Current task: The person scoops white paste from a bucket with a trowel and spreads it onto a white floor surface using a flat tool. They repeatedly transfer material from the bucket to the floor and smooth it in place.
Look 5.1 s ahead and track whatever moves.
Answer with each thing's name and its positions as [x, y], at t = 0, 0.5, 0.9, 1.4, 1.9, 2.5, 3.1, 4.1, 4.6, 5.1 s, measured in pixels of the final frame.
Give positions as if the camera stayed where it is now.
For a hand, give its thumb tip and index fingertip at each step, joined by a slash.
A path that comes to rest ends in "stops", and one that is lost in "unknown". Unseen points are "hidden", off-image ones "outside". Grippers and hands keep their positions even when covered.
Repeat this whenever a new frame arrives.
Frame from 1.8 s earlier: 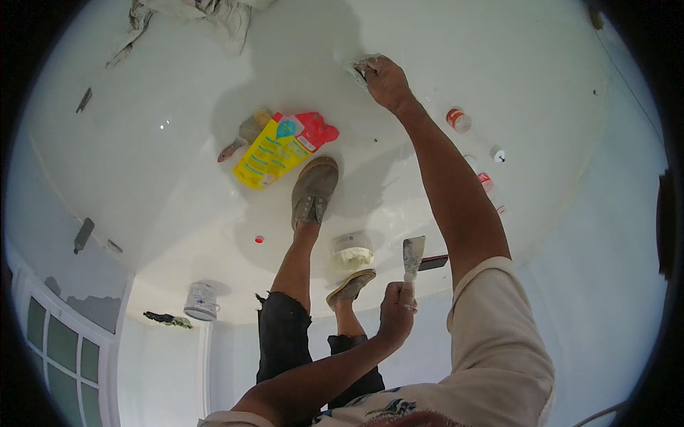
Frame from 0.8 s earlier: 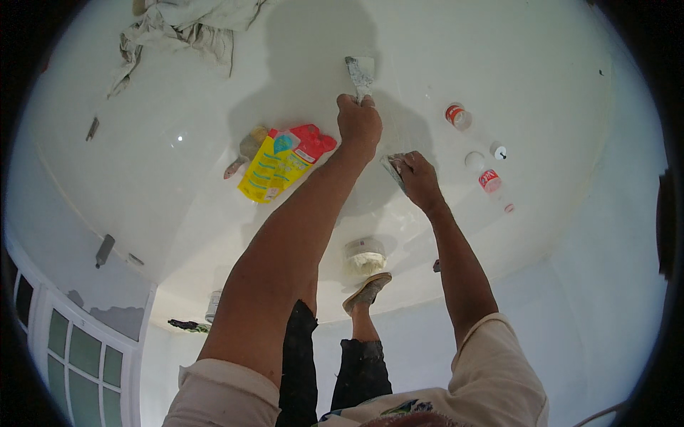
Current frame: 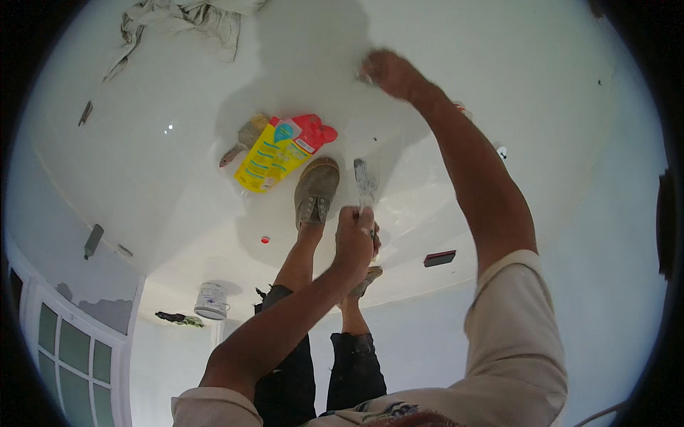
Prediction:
metal putty knife: [366, 187] [372, 223] [356, 225] [327, 215] [338, 214] [333, 219] [345, 220] [349, 217] [385, 157] [378, 176]
teal flat spreader: [367, 73] [388, 68] [398, 160] [380, 114] [400, 152] [414, 159] [418, 186] [403, 211] [411, 241] [417, 214]
left hand: [370, 209]/[368, 215] [373, 253]/[373, 253] [358, 249]/[353, 246] [337, 235]/[334, 235] [339, 236]/[338, 236] [334, 239]/[334, 238] [343, 242]/[341, 240] [348, 237]/[344, 237] [369, 166]/[364, 159] [360, 183]/[354, 173]
right hand: [366, 74]/[366, 69] [389, 69]/[384, 64] [398, 164]/[397, 161] [391, 119]/[393, 116] [402, 155]/[402, 150] [415, 155]/[414, 152] [417, 178]/[415, 173] [405, 212]/[403, 209] [414, 240]/[412, 235] [420, 209]/[418, 201]

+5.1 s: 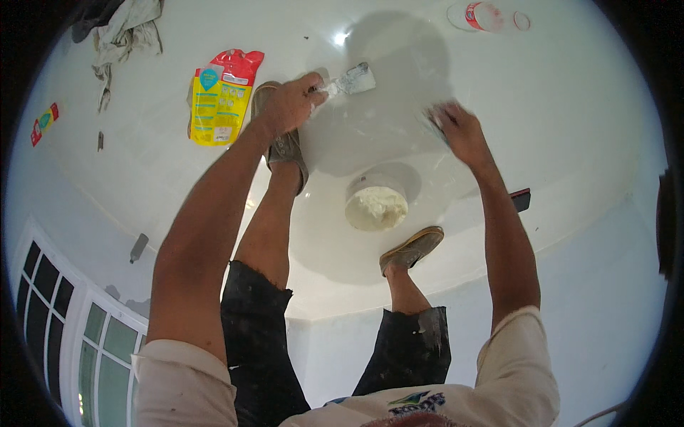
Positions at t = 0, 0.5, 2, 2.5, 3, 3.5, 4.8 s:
metal putty knife: [347, 82] [364, 187] [346, 215] [343, 221] [387, 267] [381, 271] [377, 280]
teal flat spreader: [435, 124] [406, 70] [389, 220] [409, 229] [412, 197] [415, 163] [365, 147]
left hand: [322, 96]/[315, 91] [338, 206]/[334, 206] [333, 233]/[325, 229] [333, 238]/[325, 232] [368, 278]/[365, 271] [364, 280]/[360, 274] [361, 291]/[358, 286]
right hand: [433, 112]/[431, 106] [405, 71]/[409, 68] [396, 229]/[397, 216] [416, 237]/[416, 225] [362, 46]/[356, 37] [413, 154]/[412, 143] [359, 143]/[364, 135]

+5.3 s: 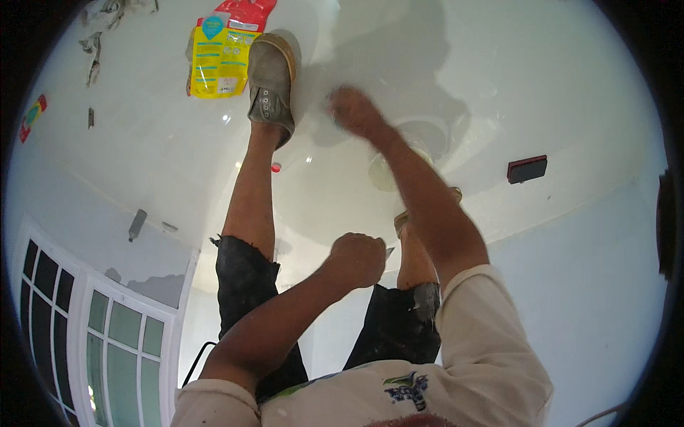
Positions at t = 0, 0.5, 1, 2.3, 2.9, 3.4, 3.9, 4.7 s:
metal putty knife: [389, 252] [334, 96] [370, 87] [276, 92] [309, 86] [378, 78] [285, 91] [263, 93]
teal flat spreader: [332, 107] [449, 136] [440, 156] [334, 76] [339, 142] [458, 117] [382, 94] [331, 94]
left hand: [372, 259]/[370, 252] [306, 103]/[305, 94] [345, 90]/[339, 84] [258, 129]/[262, 125] [287, 107]/[288, 106] [353, 87]/[348, 79] [264, 130]/[268, 127] [256, 133]/[262, 129]
right hand: [339, 106]/[340, 99] [455, 133]/[451, 121] [451, 149]/[448, 138] [334, 87]/[335, 82] [349, 137]/[347, 131] [463, 117]/[462, 109] [377, 86]/[378, 77] [335, 94]/[337, 90]

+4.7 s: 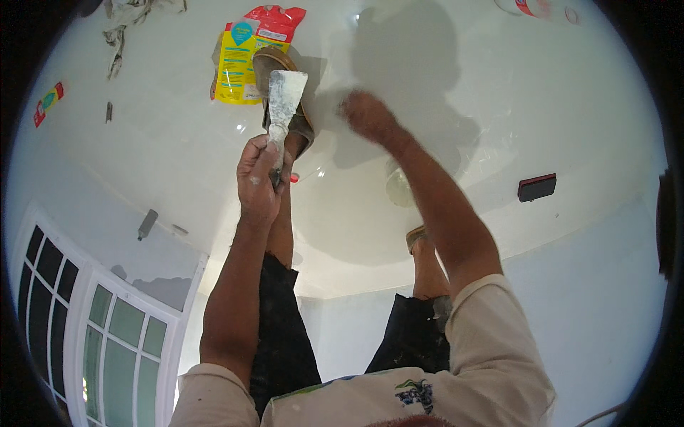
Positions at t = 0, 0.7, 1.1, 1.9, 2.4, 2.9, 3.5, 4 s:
metal putty knife: [282, 105] [332, 227] [355, 205] [346, 155] [324, 215] [387, 242] [377, 229] [356, 231]
teal flat spreader: [344, 109] [462, 212] [430, 202] [459, 204] [454, 108] [448, 99] [442, 100] [483, 154]
small bucket of white paste: [401, 185] [401, 185] [401, 185] [395, 176] [377, 192] stops
left hand: [275, 144]/[280, 141] [349, 258]/[346, 255] [379, 226]/[367, 222] [366, 179]/[350, 176] [354, 233]/[344, 232] [411, 262]/[401, 261] [400, 248]/[390, 247] [386, 245]/[376, 246]
right hand: [348, 109]/[349, 104] [470, 221]/[461, 205] [436, 212]/[437, 199] [466, 208]/[468, 201] [461, 113]/[462, 111] [455, 111]/[454, 106] [439, 106]/[439, 99] [482, 159]/[482, 150]

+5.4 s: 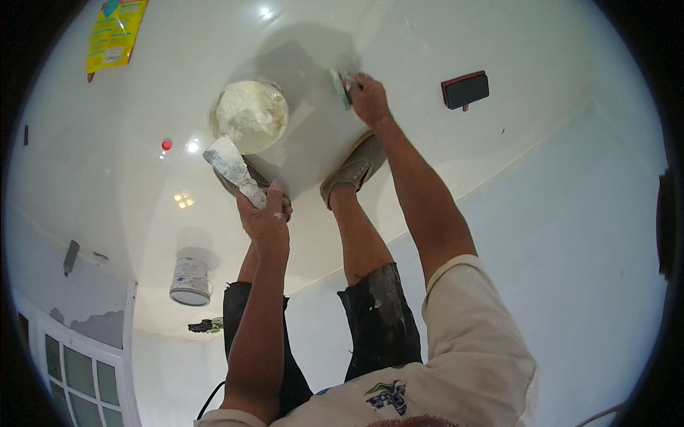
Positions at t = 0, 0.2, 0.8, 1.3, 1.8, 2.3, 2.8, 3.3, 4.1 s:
metal putty knife: [234, 170] [225, 174] [233, 165] [221, 166] [217, 161] [216, 150] [214, 142] [200, 155] [222, 154]
teal flat spreader: [342, 86] [391, 56] [408, 88] [390, 103] [415, 118] outside outside [355, 12] [277, 50]
left hand: [277, 185]/[268, 187] [270, 186]/[259, 190] [275, 181]/[266, 182] [268, 175]/[256, 181] [262, 174]/[250, 178] [262, 165]/[251, 170] [257, 160]/[245, 164] [242, 163]/[232, 170] [242, 178]/[244, 183]
right hand: [363, 80]/[359, 73] [387, 60]/[382, 54] [411, 91]/[410, 86] [389, 101]/[391, 92] [420, 116]/[418, 111] [382, 6]/[380, 2] outside [367, 12]/[363, 8] [278, 56]/[271, 46]

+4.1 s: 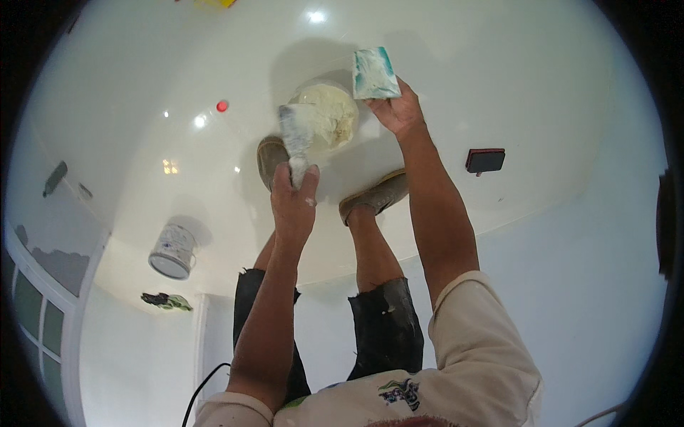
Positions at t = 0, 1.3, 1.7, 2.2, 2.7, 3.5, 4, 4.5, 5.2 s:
metal putty knife: [296, 141] [323, 174] [307, 159] [326, 151] [349, 129] outside [149, 40] [136, 37] [126, 34]
teal flat spreader: [374, 74] [383, 131] [349, 144] [463, 117] [448, 43] [433, 35] [531, 47] [516, 31] [430, 27]
left hand: [310, 170]/[305, 175] [319, 197]/[326, 208] [307, 179]/[308, 189] [328, 178]/[321, 189] [346, 155]/[348, 167] [210, 13]/[218, 24] [146, 63]/[156, 69] [132, 63]/[144, 65] [125, 60]/[139, 60]
right hand: [374, 80]/[368, 67] [386, 133]/[375, 119] [354, 143]/[354, 133] [470, 119]/[464, 116] [456, 42]/[452, 40] [444, 36]/[441, 31] [539, 48]/[536, 47] [522, 34]/[521, 30] [448, 27]/[445, 21]

